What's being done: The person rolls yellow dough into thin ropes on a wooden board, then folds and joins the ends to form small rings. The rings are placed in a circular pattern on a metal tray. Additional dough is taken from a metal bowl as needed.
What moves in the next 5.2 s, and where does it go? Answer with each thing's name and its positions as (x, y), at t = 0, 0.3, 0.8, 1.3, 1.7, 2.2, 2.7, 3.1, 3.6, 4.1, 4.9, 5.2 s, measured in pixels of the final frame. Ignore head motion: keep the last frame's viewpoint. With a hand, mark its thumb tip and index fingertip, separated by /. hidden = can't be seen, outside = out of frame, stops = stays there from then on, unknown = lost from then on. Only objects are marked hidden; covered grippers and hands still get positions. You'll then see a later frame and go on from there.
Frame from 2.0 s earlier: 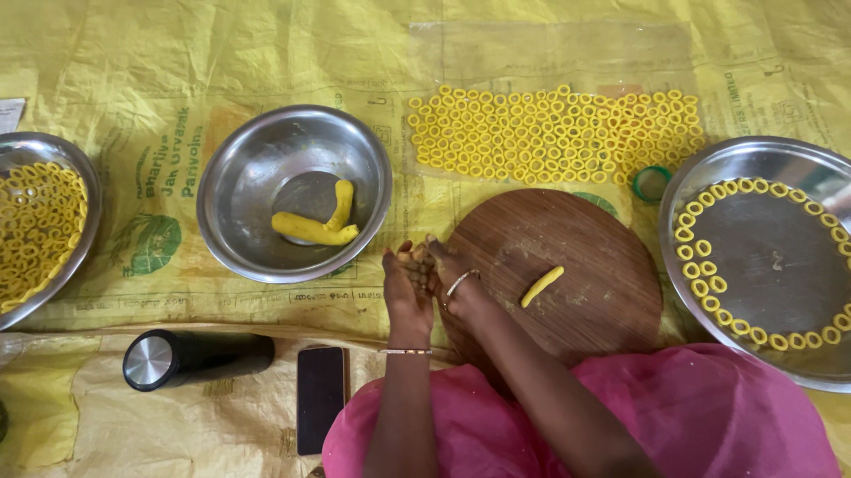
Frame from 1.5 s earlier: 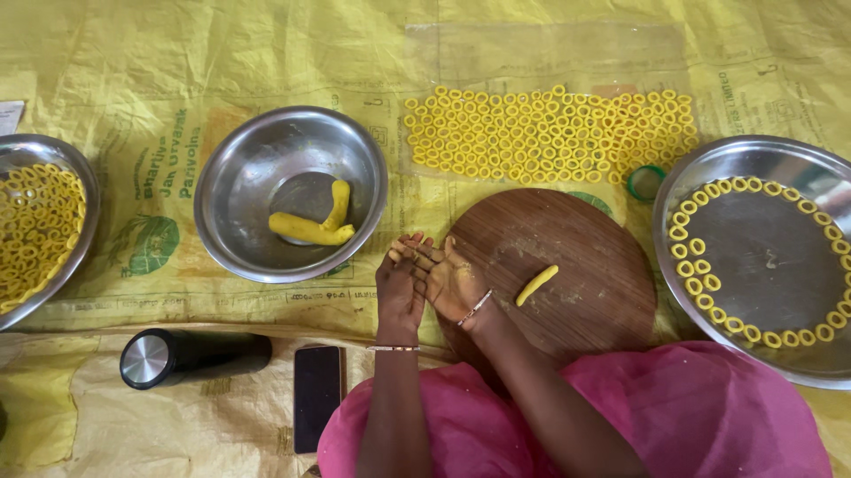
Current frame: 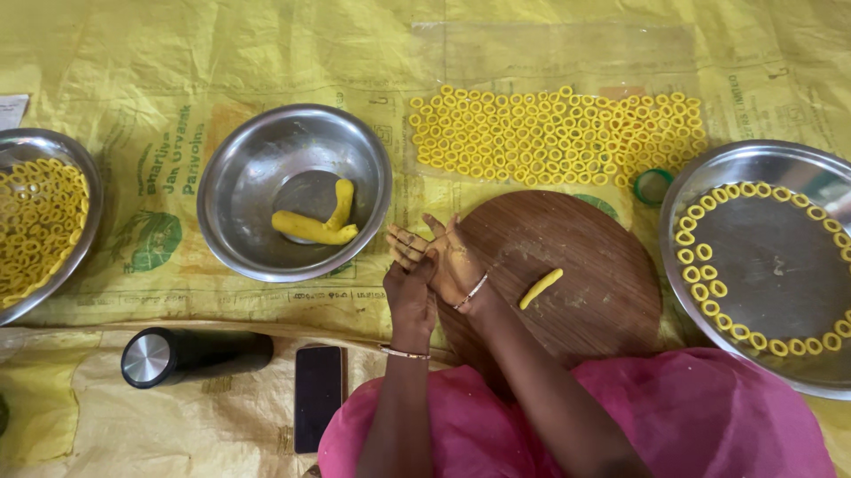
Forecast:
yellow dough rope: (540, 287) (540, 287) (540, 287) (540, 287) (540, 287) (540, 287) (540, 287) (540, 287) (540, 287) (540, 287) (535, 249) (549, 292)
left hand: (431, 254)/(422, 240) (426, 249)/(427, 246) (395, 250)/(414, 258) (383, 258)/(405, 248) (368, 255)/(385, 266) (365, 248)/(368, 240) (370, 246)/(372, 238) (367, 246)/(371, 239) (387, 248)/(386, 242) (493, 289)/(476, 267) (549, 255)/(513, 222) (597, 327)/(562, 282)
right hand: (459, 212)/(420, 210) (461, 218)/(429, 210) (407, 255)/(396, 243) (399, 263)/(394, 245) (407, 290)/(398, 278) (442, 258)/(440, 251) (436, 266)/(435, 259) (424, 267)/(409, 245) (482, 288)/(481, 241) (592, 286)/(584, 275) (583, 260)/(571, 251) (585, 259)/(574, 251)

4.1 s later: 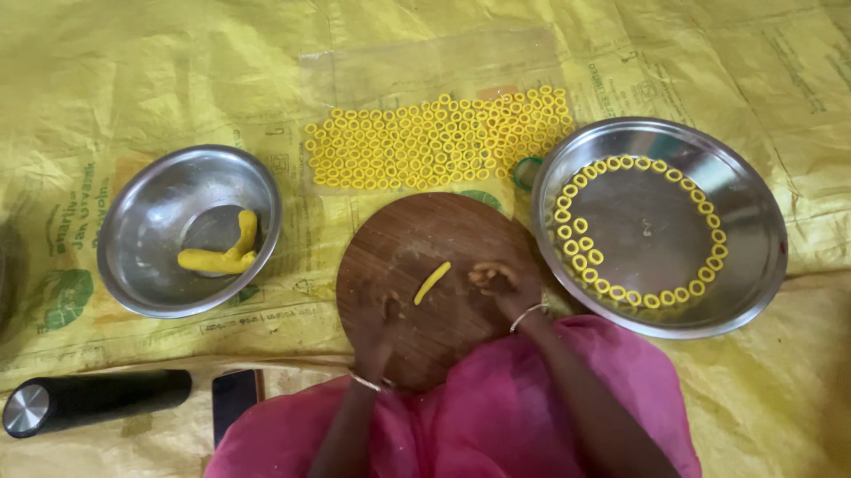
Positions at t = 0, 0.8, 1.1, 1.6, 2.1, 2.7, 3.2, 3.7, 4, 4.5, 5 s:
yellow dough rope: (431, 280) (428, 252) (437, 290) (438, 287) (450, 246) (441, 302) (453, 283) (473, 254) (466, 280) (474, 255) (474, 258)
left hand: (393, 296)/(376, 278) (447, 256)/(410, 230) (489, 315)/(455, 279) (402, 332)/(388, 295) (409, 321)/(397, 287) (417, 314)/(403, 283) stops
right hand: (486, 278)/(479, 269) (474, 255)/(465, 249) (475, 254)/(466, 248) (457, 291)/(445, 270) (392, 247)/(390, 213) (459, 308)/(445, 279) (465, 292)/(463, 261) (426, 285)/(429, 244) (452, 314)/(449, 277) (428, 285)/(432, 249) (431, 287)/(435, 249)

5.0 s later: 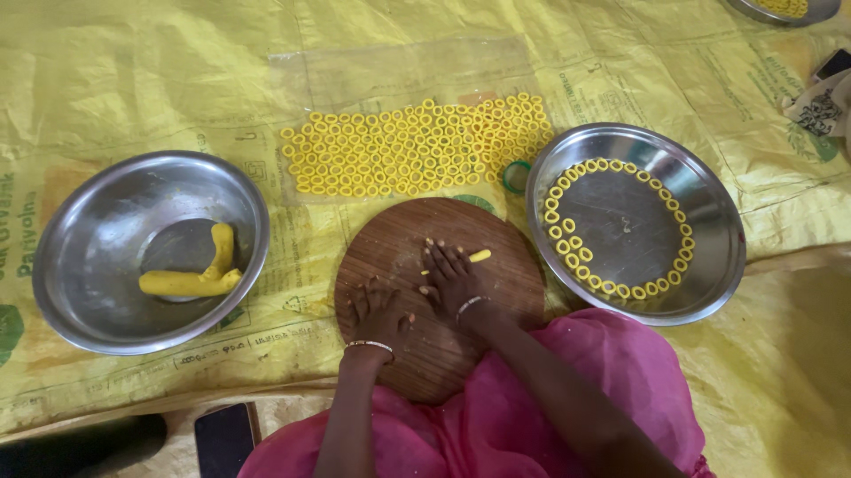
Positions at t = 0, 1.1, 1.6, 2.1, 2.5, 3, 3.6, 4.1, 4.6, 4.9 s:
yellow dough rope: (471, 259) (463, 262) (462, 265) (463, 265) (467, 281) (470, 285) (470, 275) (471, 282) (473, 287) (465, 269)
right hand: (423, 290)/(427, 251) (431, 287)/(436, 247) (435, 289)/(440, 248) (439, 289)/(445, 249) (448, 320)/(454, 280) (455, 325)/(461, 282) (455, 305)/(465, 266) (460, 316)/(468, 275) (465, 322)/(472, 283) (460, 287)/(469, 250)

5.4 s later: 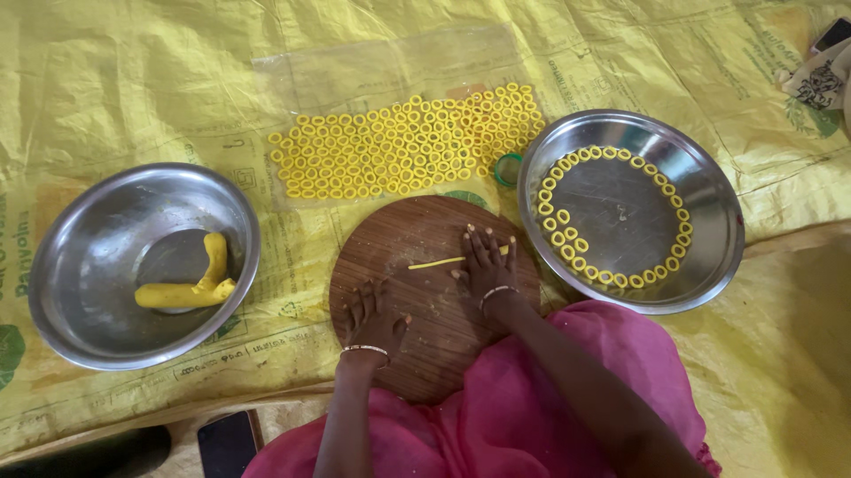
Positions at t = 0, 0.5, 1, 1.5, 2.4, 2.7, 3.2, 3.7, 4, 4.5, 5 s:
yellow dough rope: (461, 259) (462, 261) (468, 260) (456, 264) (406, 280) (411, 280) (418, 276) (424, 272) (430, 271) stops
left hand: (408, 319)/(382, 278) (406, 322)/(386, 287) (403, 324)/(381, 280) (413, 284)/(406, 268) (360, 302)/(367, 288) (367, 306)/(363, 311) (367, 292)/(371, 299) (377, 288)/(373, 291) (381, 294)/(380, 292) (384, 289)/(384, 289) (388, 294)/(383, 286)
right hand: (456, 274)/(468, 236) (461, 273)/(472, 236) (472, 276)/(481, 240) (483, 266)/(479, 251) (452, 277)/(438, 261) (410, 319)/(401, 295) (390, 310)/(386, 300) (409, 298)/(401, 289) (403, 296)/(400, 288) (402, 296)/(396, 284) (404, 293)/(388, 281)

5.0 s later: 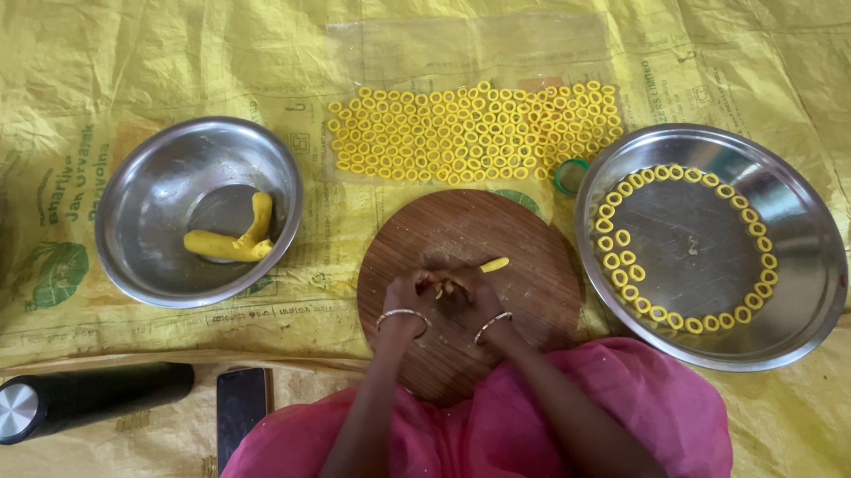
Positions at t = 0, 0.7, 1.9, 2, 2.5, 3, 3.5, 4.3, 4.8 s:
small yellow dough ring: (440, 285) (427, 278) (449, 282) (450, 282) (409, 281) stops
left hand: (436, 285)/(433, 276) (422, 272)/(421, 263) (433, 269)/(441, 264) (439, 276)/(442, 264) (403, 273)/(403, 268) (400, 266)/(397, 271) (466, 269)/(469, 266) (470, 266)/(472, 267) (477, 272)/(479, 267)
right hand: (452, 288)/(437, 273) (445, 299)/(437, 286) (464, 276)/(456, 269) (463, 275)/(454, 269) (462, 288)/(453, 277) (448, 294)/(443, 286) (485, 288)/(483, 278) (489, 276)/(490, 268) (500, 276)/(488, 256)

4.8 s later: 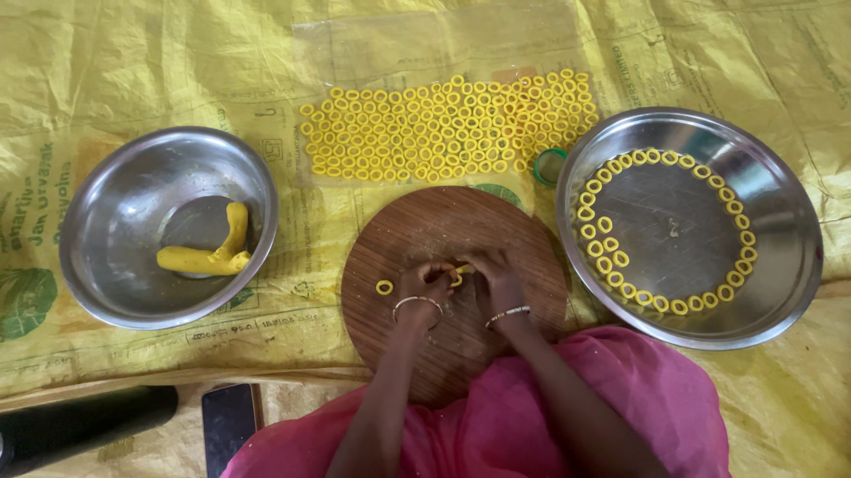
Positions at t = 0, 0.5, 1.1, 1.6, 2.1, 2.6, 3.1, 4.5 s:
small yellow dough ring: (455, 278) (453, 275) (450, 272) (455, 275) (459, 272) (458, 270) (456, 263) (647, 205)
left hand: (453, 272)/(454, 267) (436, 274)/(431, 266) (441, 268)/(445, 264) (447, 272)/(451, 269) (443, 267)/(446, 253) (444, 268)/(447, 255) (445, 260)/(448, 252) (457, 272)/(454, 261)
right hand: (475, 275)/(462, 256) (470, 279)/(461, 261) (459, 272)/(455, 263) (463, 272)/(454, 262) (472, 263)/(460, 260) (473, 266)/(464, 256) (469, 264)/(463, 262) (631, 207)/(635, 203)

